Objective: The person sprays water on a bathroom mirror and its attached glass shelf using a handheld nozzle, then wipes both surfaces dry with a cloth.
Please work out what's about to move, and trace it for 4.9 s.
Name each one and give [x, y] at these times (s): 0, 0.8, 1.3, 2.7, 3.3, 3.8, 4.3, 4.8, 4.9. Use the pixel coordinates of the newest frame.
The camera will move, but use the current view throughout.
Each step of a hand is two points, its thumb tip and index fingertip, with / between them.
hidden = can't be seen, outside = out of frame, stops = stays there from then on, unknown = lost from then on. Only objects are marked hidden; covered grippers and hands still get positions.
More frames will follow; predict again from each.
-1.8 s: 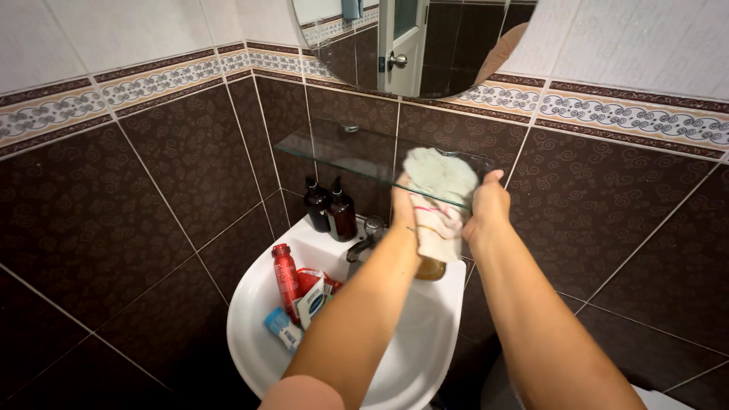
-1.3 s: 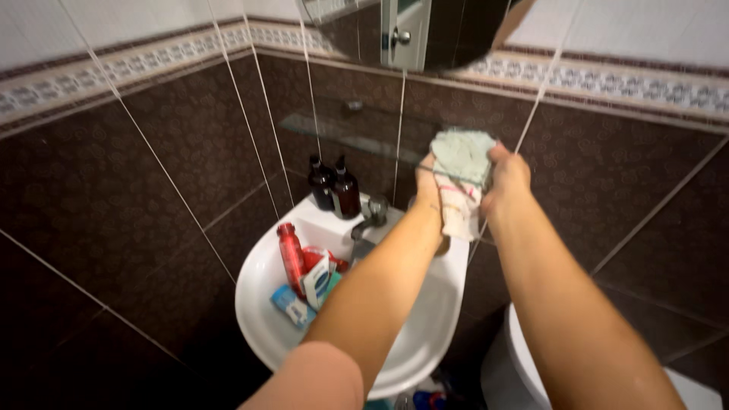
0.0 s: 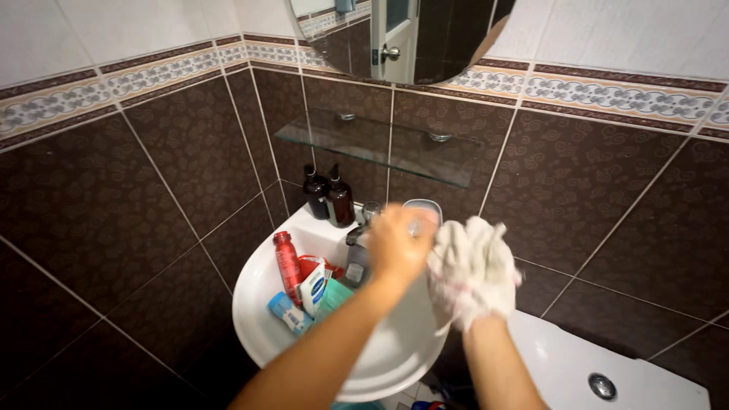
white cloth with pink stripes: [473, 271] [426, 289] [419, 273] [311, 148] [427, 214] [456, 176] [363, 145] [338, 154] [354, 159]
left hand: [431, 219]/[425, 214] [396, 246]/[391, 253] [438, 219]/[435, 210] [380, 180]/[375, 164] [378, 164]/[376, 165] [353, 164]/[350, 159] [352, 161]/[361, 152] [339, 175]/[355, 163] [332, 174]/[352, 161]
right hand: [479, 224]/[451, 229] [439, 255]/[422, 247] [465, 252]/[436, 228] [327, 160]/[316, 160] [435, 184]/[422, 167] [444, 150]/[452, 146] [332, 139]/[334, 117] [321, 150]/[304, 139] [338, 154]/[320, 139]

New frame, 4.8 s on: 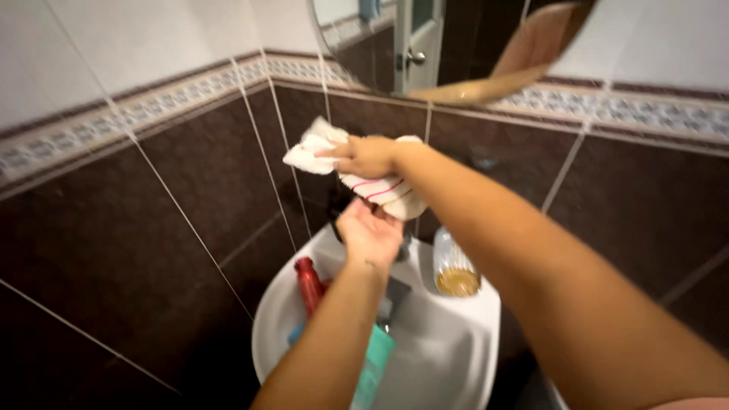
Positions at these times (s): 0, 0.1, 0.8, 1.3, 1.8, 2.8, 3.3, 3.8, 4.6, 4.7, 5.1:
white cloth with pink stripes: [359, 171] [379, 178] [511, 216] [583, 103] [487, 71] outside [415, 26] outside [379, 47] [391, 60] [429, 87]
left hand: [361, 196]/[379, 181] [353, 195]/[375, 179] [338, 177]/[361, 178] [362, 142]/[361, 125] [411, 100]/[417, 99] [420, 96]/[418, 100] [415, 100]/[420, 98] [425, 103]/[424, 104] [413, 114]/[423, 103] [401, 122]/[420, 109] [387, 121]/[408, 103]
right hand: [340, 168]/[320, 155] [361, 173]/[339, 155] [501, 203]/[479, 182] [583, 70]/[555, 35] [475, 95]/[455, 59] outside [395, 38]/[361, 17] outside [353, 65]/[332, 56] [373, 81]/[350, 71] [409, 127]/[396, 112]

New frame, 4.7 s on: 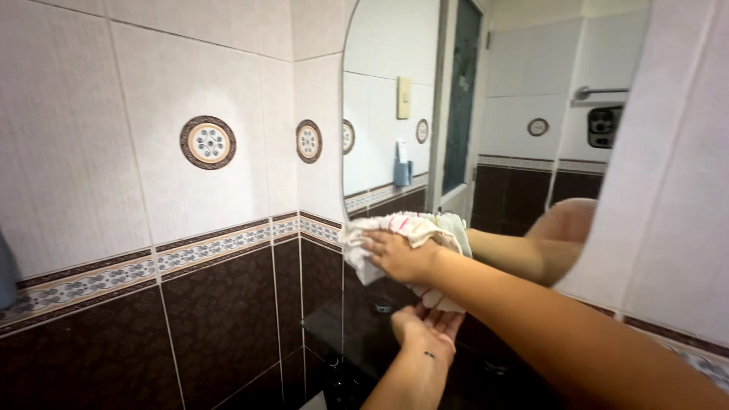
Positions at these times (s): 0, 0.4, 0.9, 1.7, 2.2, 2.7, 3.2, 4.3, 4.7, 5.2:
white cloth with pink stripes: [404, 246] [436, 281] [444, 343] [412, 360] [519, 211] [577, 20] [453, 270] [487, 51] [347, 88] [408, 271]
left hand: [409, 304]/[430, 291] [392, 307]/[416, 290] [364, 290]/[382, 284] [468, 315]/[433, 293] [410, 275]/[401, 272] [422, 274]/[429, 276] [395, 264]/[412, 267] [393, 276]/[411, 285] [400, 281]/[413, 289] [382, 307]/[434, 298]
right hand: [386, 262]/[367, 250] [414, 317]/[403, 298] [434, 297]/[415, 293] [499, 377]/[392, 342] [506, 282]/[513, 223] [532, 99]/[512, 24] [468, 296]/[435, 260] [467, 100]/[441, 54] [359, 119]/[335, 84] [423, 305]/[401, 280]

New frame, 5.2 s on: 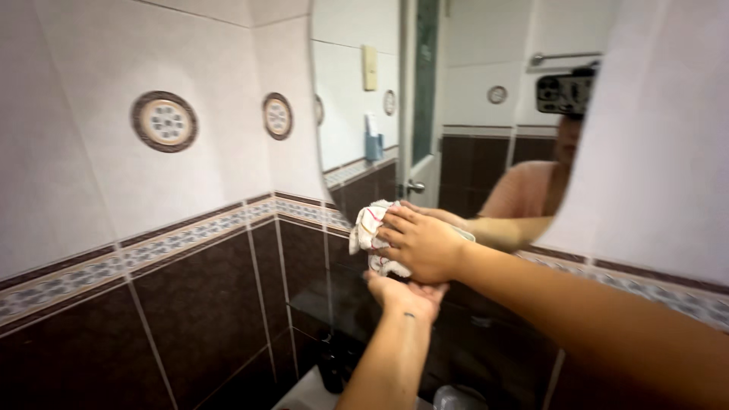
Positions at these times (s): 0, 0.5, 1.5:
white cloth with pink stripes: [385, 236] [478, 260] outside
left hand: [362, 273]/[412, 260] [393, 269]/[410, 282] outside
right hand: [402, 267]/[379, 245] [499, 294]/[471, 270] outside

